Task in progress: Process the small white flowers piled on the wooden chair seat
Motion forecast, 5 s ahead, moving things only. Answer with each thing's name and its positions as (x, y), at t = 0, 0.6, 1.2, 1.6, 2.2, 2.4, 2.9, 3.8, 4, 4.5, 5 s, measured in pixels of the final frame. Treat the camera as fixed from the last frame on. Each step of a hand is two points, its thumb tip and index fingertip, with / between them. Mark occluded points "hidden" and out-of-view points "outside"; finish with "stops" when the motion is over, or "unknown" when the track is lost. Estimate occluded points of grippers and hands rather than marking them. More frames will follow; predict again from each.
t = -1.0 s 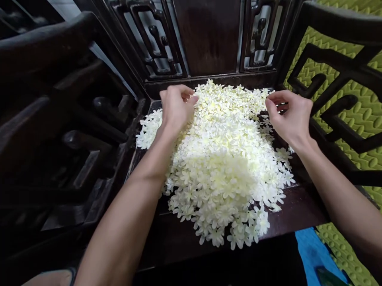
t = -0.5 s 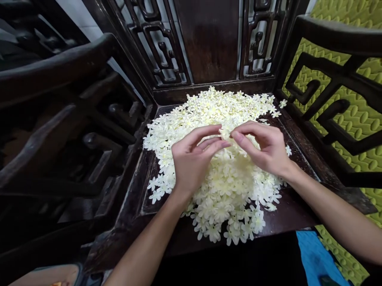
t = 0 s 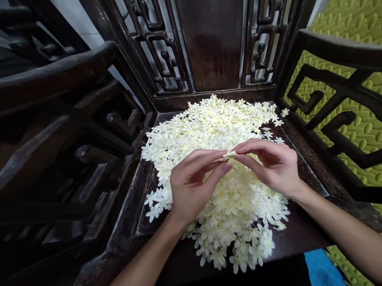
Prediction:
small white flower: (230, 154) (232, 158) (230, 159) (230, 159) (229, 159) (229, 159) (228, 160) (228, 161) (228, 161) (216, 157) (228, 162)
left hand: (227, 167)/(230, 152) (229, 169)/(232, 158) (225, 166)/(230, 160) (225, 166)/(230, 159) (224, 166)/(229, 158) (225, 166)/(229, 158) (230, 170)/(232, 160) (225, 170)/(227, 163) (224, 170)/(224, 164) (217, 164)/(216, 159) (226, 169)/(230, 160)
right hand: (239, 164)/(236, 155) (239, 168)/(234, 161) (239, 168)/(230, 164) (239, 168)/(230, 164) (239, 167)/(231, 165) (239, 167)/(230, 165) (239, 172)/(231, 165) (237, 171)/(231, 167) (240, 170)/(234, 165) (262, 143)/(264, 147) (238, 173)/(232, 166)

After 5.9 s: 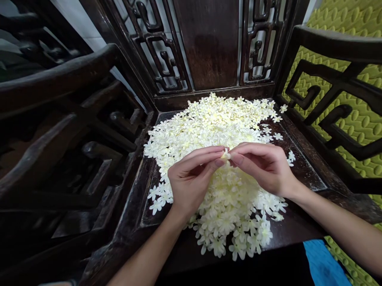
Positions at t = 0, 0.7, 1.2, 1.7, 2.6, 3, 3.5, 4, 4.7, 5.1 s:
small white flower: (226, 156) (226, 155) (226, 155) (227, 156) (206, 144) (212, 146) (226, 153) (225, 153) (212, 151) (222, 156)
left hand: (223, 162)/(227, 156) (224, 161)/(227, 155) (224, 161)/(227, 154) (225, 162)/(228, 155) (205, 148)/(203, 145) (219, 155)/(211, 142) (227, 165)/(226, 152) (221, 159)/(223, 157) (219, 156)/(214, 142) (221, 158)/(223, 149)
right hand: (234, 163)/(225, 162) (234, 163)/(226, 163) (234, 165)/(226, 163) (234, 164)/(230, 163) (244, 155)/(243, 155) (240, 155)/(240, 151) (234, 168)/(231, 162) (239, 164)/(237, 162) (239, 166)/(241, 168) (232, 173)/(226, 165)

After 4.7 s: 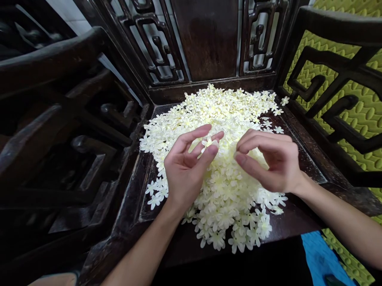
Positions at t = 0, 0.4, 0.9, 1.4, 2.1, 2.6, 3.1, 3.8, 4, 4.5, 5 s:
small white flower: (209, 144) (221, 149) (222, 149) (225, 149) (226, 148) (222, 149) (219, 143) (217, 147) (224, 148) (226, 149) (225, 151)
left hand: (218, 150)/(211, 134) (220, 152)/(222, 142) (220, 152)/(223, 146) (222, 153)/(225, 146) (222, 156)/(226, 149) (210, 148)/(214, 147) (211, 148)/(212, 144) (226, 159)/(219, 144) (224, 158)/(218, 144) (223, 157)/(222, 149) (221, 153)/(222, 150)
right hand: (238, 160)/(241, 162) (231, 167)/(224, 159) (232, 162)/(222, 157) (232, 161)/(225, 158) (232, 160)/(228, 156) (233, 160)/(230, 156) (236, 150)/(233, 146) (243, 147)/(244, 149) (237, 157)/(233, 155) (244, 150)/(232, 154) (233, 160)/(226, 157)

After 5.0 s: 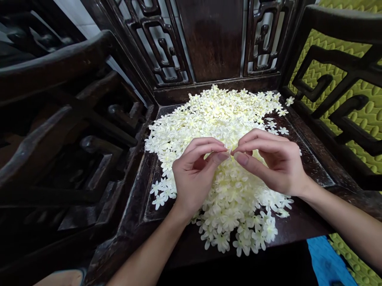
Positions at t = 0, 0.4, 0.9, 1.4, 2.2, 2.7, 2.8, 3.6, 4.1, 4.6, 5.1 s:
small white flower: (231, 153) (231, 151) (232, 151) (233, 152) (229, 153) (213, 142) (216, 143) (229, 153) (230, 154) (228, 151) hidden
left hand: (226, 154)/(228, 151) (229, 157)/(230, 152) (229, 159)/(230, 152) (228, 157)/(230, 153) (222, 153)/(225, 151) (208, 142)/(208, 141) (216, 146)/(214, 144) (226, 155)/(229, 151) (225, 153)/(226, 150) (222, 152)/(227, 149) (197, 136)/(183, 130)
right hand: (239, 162)/(233, 158) (238, 161)/(233, 158) (239, 162)/(232, 159) (239, 161)/(233, 160) (239, 160)/(236, 159) (248, 149)/(250, 152) (244, 152)/(246, 150) (238, 163)/(227, 158) (237, 164)/(230, 159) (237, 162)/(232, 160) (279, 121)/(269, 133)

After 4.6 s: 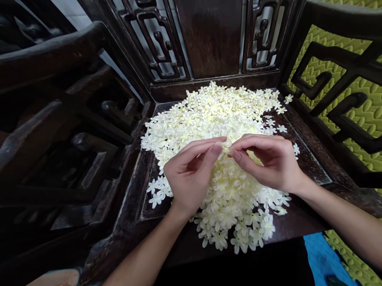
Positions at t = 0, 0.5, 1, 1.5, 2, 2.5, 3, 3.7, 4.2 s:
small white flower: hidden hidden hidden (262, 114) (242, 115) (227, 122) (243, 129) (237, 130) (236, 129)
left hand: (220, 150)/(225, 146) (194, 133)/(180, 127) (193, 130)/(185, 125) (195, 131)/(187, 126) (246, 124)/(247, 110) (228, 128)/(222, 116) (237, 141)/(250, 128) (238, 142)/(244, 130) (235, 137)/(239, 132)
right hand: (235, 159)/(230, 157) (278, 118)/(267, 130) (264, 119)/(262, 115) (266, 116)/(261, 115) (245, 127)/(243, 113) (243, 141)/(241, 132) (246, 140)/(246, 128) (246, 141)/(241, 135) (244, 140)/(237, 133)

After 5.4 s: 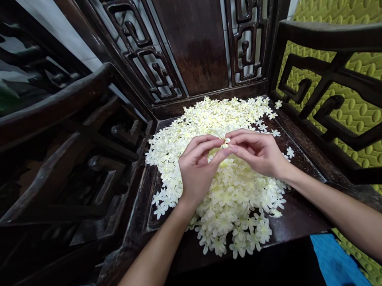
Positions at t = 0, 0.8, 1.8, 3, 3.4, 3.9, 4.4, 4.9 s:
small white flower: (226, 142) (226, 144) (227, 145) (233, 131) (228, 141) stops
left hand: (228, 152)/(227, 142) (223, 148)/(226, 145) (224, 151)/(227, 147) (209, 142)/(213, 147) (229, 153)/(228, 142) (225, 149)/(226, 145) stops
right hand: (230, 152)/(223, 149) (231, 154)/(223, 150) (231, 156)/(223, 151) (239, 137)/(238, 138) (233, 151)/(231, 150) stops

